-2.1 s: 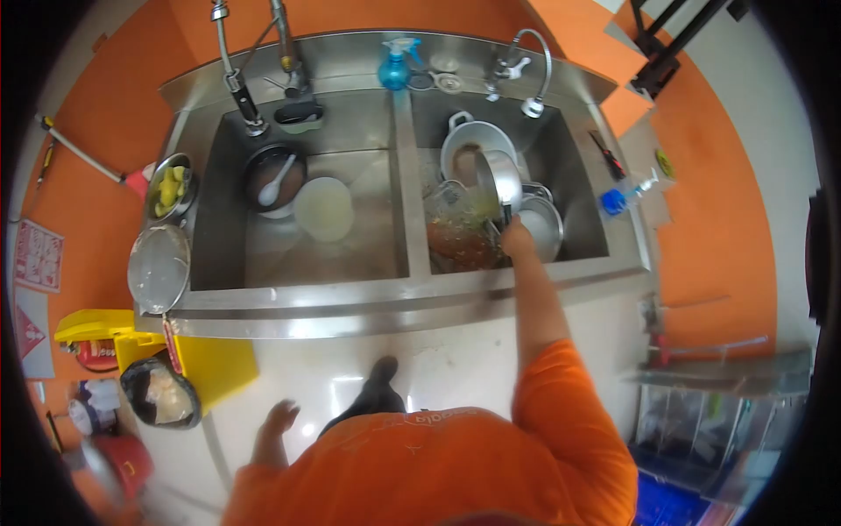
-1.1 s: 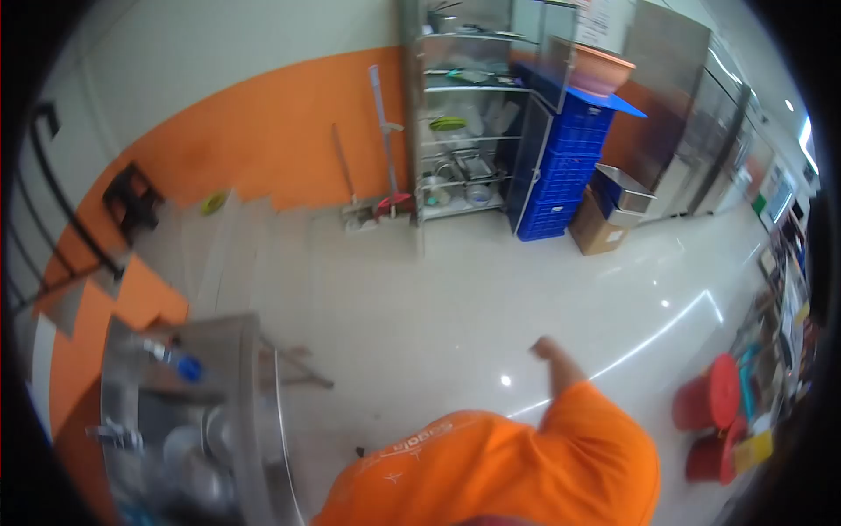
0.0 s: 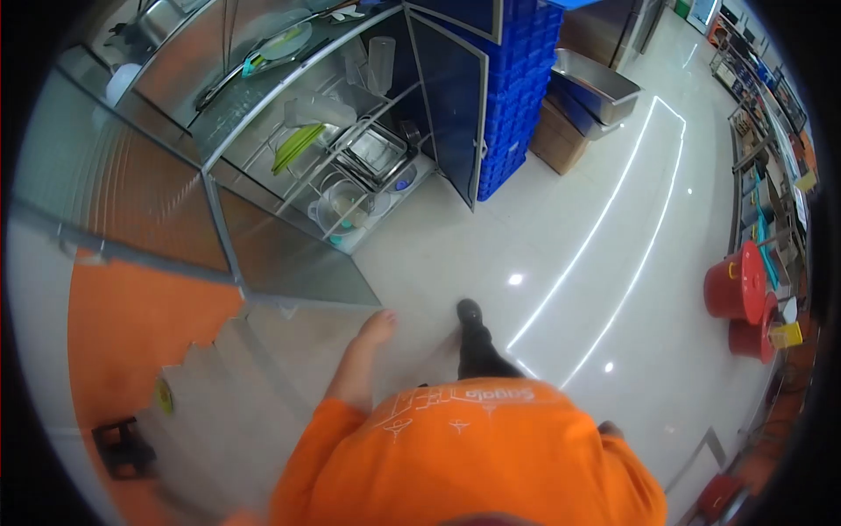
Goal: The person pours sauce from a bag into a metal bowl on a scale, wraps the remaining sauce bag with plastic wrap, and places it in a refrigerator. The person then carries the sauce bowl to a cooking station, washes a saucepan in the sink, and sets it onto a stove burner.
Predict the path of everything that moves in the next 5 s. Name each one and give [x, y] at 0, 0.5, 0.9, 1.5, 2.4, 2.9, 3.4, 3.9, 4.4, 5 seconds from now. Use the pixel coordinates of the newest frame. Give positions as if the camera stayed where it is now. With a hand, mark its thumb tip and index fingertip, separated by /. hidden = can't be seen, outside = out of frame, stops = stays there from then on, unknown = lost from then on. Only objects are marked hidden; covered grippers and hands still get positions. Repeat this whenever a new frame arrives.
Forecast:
aluminium saucepan with black handle: [401, 175] hidden hidden hidden [402, 179] [413, 213] [434, 206] [449, 201] [478, 205] [616, 174]
small blue plastic lid: [403, 179] hidden hidden hidden [404, 188] [411, 223] [426, 207] [404, 171] hidden hidden
left hand: [397, 324]/[395, 317] [395, 273]/[392, 276] [400, 217]/[399, 218] [394, 254]/[392, 258] [397, 191]/[399, 195] [396, 219]/[391, 219] [420, 206]/[416, 192] [406, 176]/[406, 168] [381, 157]/[377, 151] [457, 195]/[463, 195]
right hand: [592, 433]/[602, 433] [457, 211]/[457, 210] [489, 269]/[494, 268] [451, 268]/[453, 271] [499, 241]/[500, 242] [489, 232]/[492, 232] [449, 235]/[448, 232] [462, 234]/[463, 230] [479, 239]/[479, 240] [585, 207]/[594, 209]

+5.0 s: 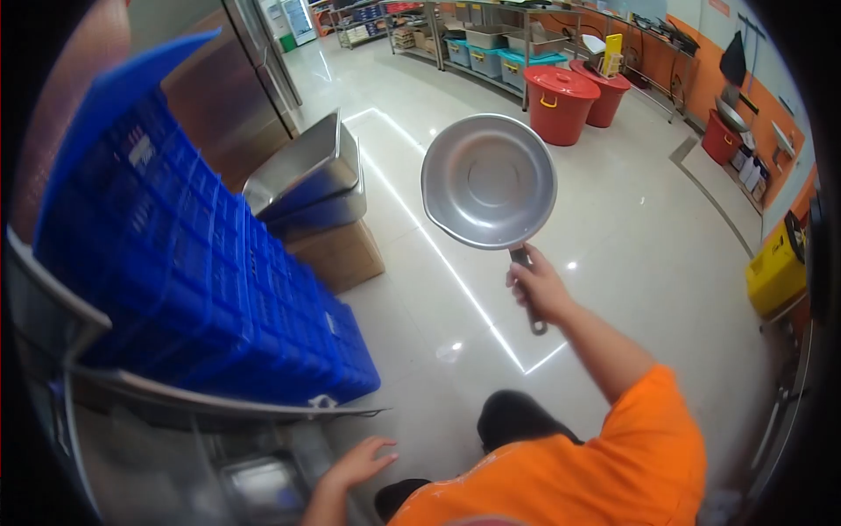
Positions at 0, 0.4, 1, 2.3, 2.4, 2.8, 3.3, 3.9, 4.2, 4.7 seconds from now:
aluminium saucepan with black handle: [489, 181] [609, 198] [662, 110] hidden hidden hidden hidden hidden hidden hidden
left hand: [396, 458]/[395, 446] [438, 455]/[430, 443] [669, 232]/[661, 226] unknown
right hand: [515, 266]/[515, 251] [596, 296]/[599, 302] [687, 205]/[655, 203] unknown

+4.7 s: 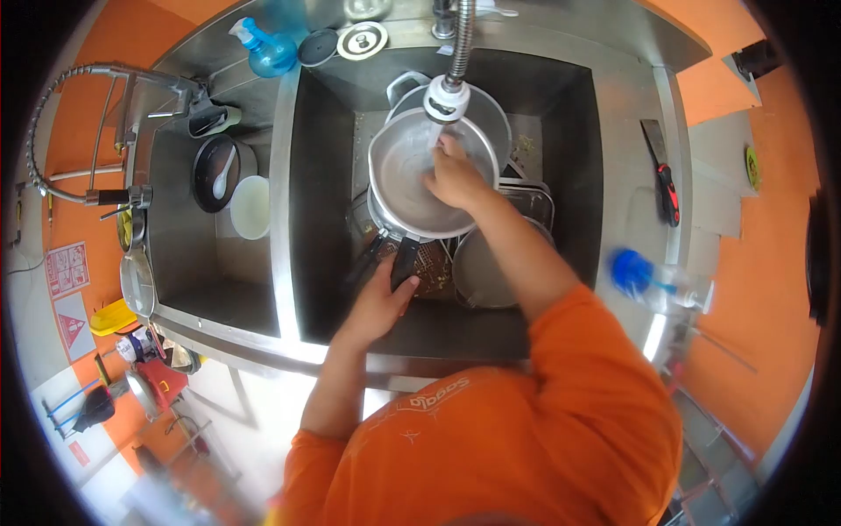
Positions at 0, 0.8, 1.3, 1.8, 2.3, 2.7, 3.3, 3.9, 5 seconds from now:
aluminium saucepan with black handle: [432, 174] [439, 166] [419, 169] [424, 160] [477, 169] [478, 177] [480, 169] [424, 191] [289, 240]
left hand: [417, 283]/[401, 257] [427, 276]/[405, 251] [400, 276]/[381, 251] [413, 269]/[388, 243] [464, 261]/[450, 212] [467, 125]/[454, 116] [463, 254]/[461, 235] [415, 278]/[408, 261] [364, 344]/[355, 301]
right hand: [422, 181]/[427, 152] [390, 173]/[412, 138] [427, 220]/[420, 222] [412, 214]/[403, 209] [521, 180]/[495, 175] [535, 183]/[506, 174] [444, 184]/[455, 162] [452, 116]/[443, 111] [392, 359]/[381, 339]

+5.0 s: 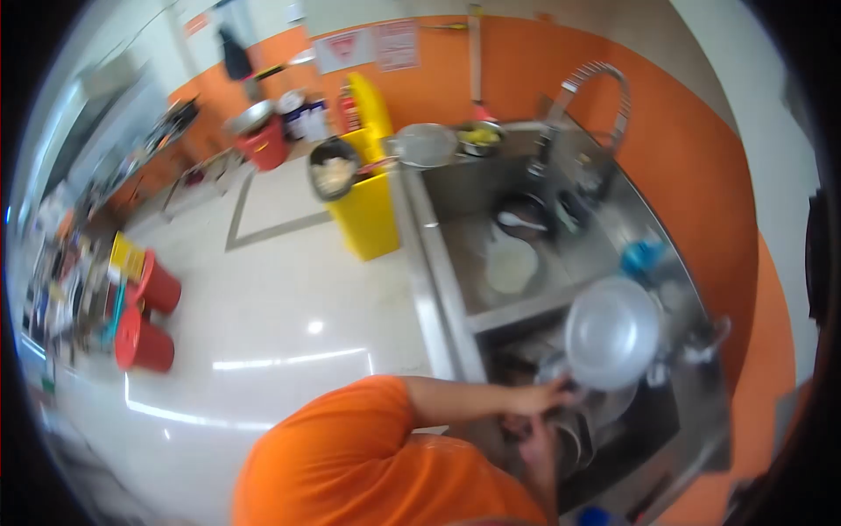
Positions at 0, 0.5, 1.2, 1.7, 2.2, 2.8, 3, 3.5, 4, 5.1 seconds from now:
aluminium saucepan with black handle: [612, 333] [477, 253] [348, 186] [186, 214] [164, 206] [133, 198] [132, 182] [127, 138] [141, 128] [146, 129]

